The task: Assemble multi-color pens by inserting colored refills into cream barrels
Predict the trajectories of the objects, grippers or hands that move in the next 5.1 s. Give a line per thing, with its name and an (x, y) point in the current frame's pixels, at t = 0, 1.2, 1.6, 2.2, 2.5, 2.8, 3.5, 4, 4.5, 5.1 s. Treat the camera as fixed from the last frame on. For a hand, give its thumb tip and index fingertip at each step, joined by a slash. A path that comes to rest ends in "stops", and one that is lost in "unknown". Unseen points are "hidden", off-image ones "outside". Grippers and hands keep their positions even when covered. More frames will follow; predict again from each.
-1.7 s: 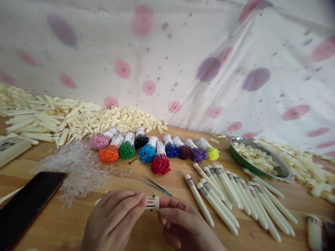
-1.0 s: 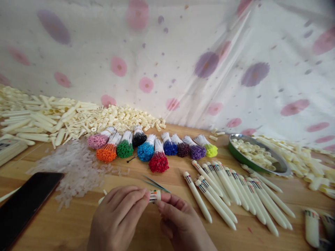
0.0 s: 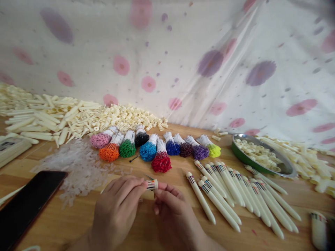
cream multi-color pen: (146, 186) (146, 183) (144, 184) (145, 188) (144, 186) (133, 184) (132, 188) (133, 190) (134, 190) (135, 194)
yellow-tipped refill: hidden hidden hidden hidden hidden hidden hidden hidden (222, 156) (169, 197)
left hand: (138, 186)/(147, 185) (140, 185)/(148, 184) (137, 185)/(146, 186) (139, 186)/(147, 188) (137, 184)/(145, 186) (136, 185)/(138, 180) (137, 190)/(137, 184) (138, 192)/(138, 187) (138, 191)/(139, 186) (135, 194)/(140, 188)
right hand: (156, 191)/(153, 188) (155, 184)/(153, 184) (150, 189)/(152, 190) (159, 195)/(155, 190) (169, 183)/(165, 181) (186, 166)/(190, 176) (212, 145)/(212, 144) (205, 144)/(204, 144) (221, 147)/(219, 156) (178, 193)/(196, 209)

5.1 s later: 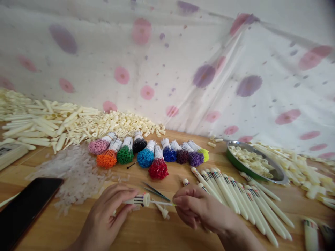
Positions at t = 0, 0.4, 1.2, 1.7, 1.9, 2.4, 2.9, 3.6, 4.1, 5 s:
cream multi-color pen: (133, 201) (133, 201) (135, 205) (137, 207) (137, 207) (134, 204) (134, 202) (133, 200) (138, 203) (139, 206)
yellow-tipped refill: (165, 204) (164, 201) (161, 208) (159, 210) (159, 209) (156, 205) (156, 201) (150, 200) hidden hidden
left hand: (133, 201)/(138, 195) (131, 202)/(136, 196) (135, 207)/(139, 200) (137, 210)/(141, 202) (136, 209)/(141, 202) (134, 207)/(137, 199) (134, 205)/(136, 197) (126, 200)/(136, 194) (127, 201)/(139, 197) (129, 203)/(140, 203)
right hand: (174, 200)/(191, 216) (176, 198)/(193, 209) (166, 202)/(184, 222) (168, 212)/(185, 216) (168, 209)/(184, 215) (163, 199)/(160, 205) (163, 201)/(158, 202) (155, 201)/(148, 202) (152, 203)/(143, 207) (147, 214)/(153, 213)

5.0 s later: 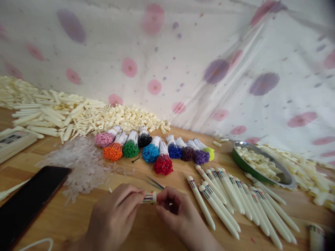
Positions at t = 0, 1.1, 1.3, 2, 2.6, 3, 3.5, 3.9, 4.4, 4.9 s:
cream multi-color pen: (145, 199) (140, 202) (141, 203) (129, 185) (134, 190) (140, 199) (142, 204) (140, 204) (130, 198) (149, 186)
cream plunger cap: hidden hidden hidden (164, 201) (163, 204) (157, 208) (161, 207) hidden hidden hidden
left hand: (135, 196)/(146, 196) (140, 199)/(141, 202) (138, 200)/(141, 204) (122, 183)/(127, 184) (128, 188)/(135, 189) (131, 197)/(141, 200) (137, 203)/(145, 204) (140, 203)/(145, 205) (143, 196)/(154, 186) (136, 192)/(138, 195)
right hand: (154, 207)/(159, 207) (152, 219)/(143, 214) (149, 215)/(147, 218) (170, 207)/(170, 203) (164, 224)/(169, 207) (154, 225)/(158, 209) (155, 227)/(160, 208) (164, 198)/(162, 211) (160, 184)/(154, 199) (175, 168)/(176, 184)

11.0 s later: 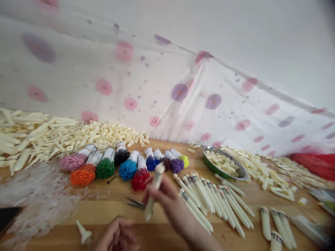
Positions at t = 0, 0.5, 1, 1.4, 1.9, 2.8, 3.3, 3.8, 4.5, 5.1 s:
cream multi-color pen: (154, 190) (203, 186) (197, 185) stops
empty cream pen barrel: hidden hidden hidden hidden (34, 163) hidden hidden (81, 244) (87, 239) (92, 236)
cream slotted pen top: hidden hidden hidden hidden (104, 152) (95, 186) (103, 213) (104, 222) (104, 229) (108, 221)
right hand: (150, 187)/(150, 187) (196, 176)/(200, 173) (168, 173)/(172, 184) (133, 189)/(139, 198) (104, 155)/(103, 153) (92, 184)/(98, 173) (101, 220)/(107, 210) (97, 229)/(110, 225) (104, 210)/(119, 224) (105, 205)/(115, 218)

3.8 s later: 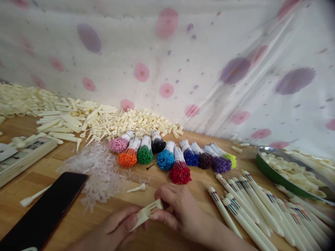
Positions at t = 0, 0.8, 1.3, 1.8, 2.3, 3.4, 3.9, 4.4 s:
empty cream pen barrel: (136, 222) (140, 219) (143, 217) (149, 239) (148, 230) (146, 204) (145, 201) (147, 205)
cream slotted pen top: (154, 208) (156, 215) (156, 207) (162, 219) (161, 210) (159, 196) stops
right hand: (151, 214)/(158, 211) (154, 196)/(167, 213) (152, 190)/(162, 205) (158, 200)/(169, 216) (158, 189)/(166, 205) (158, 182)/(167, 194) (161, 177)/(169, 191) (158, 178)/(165, 192)

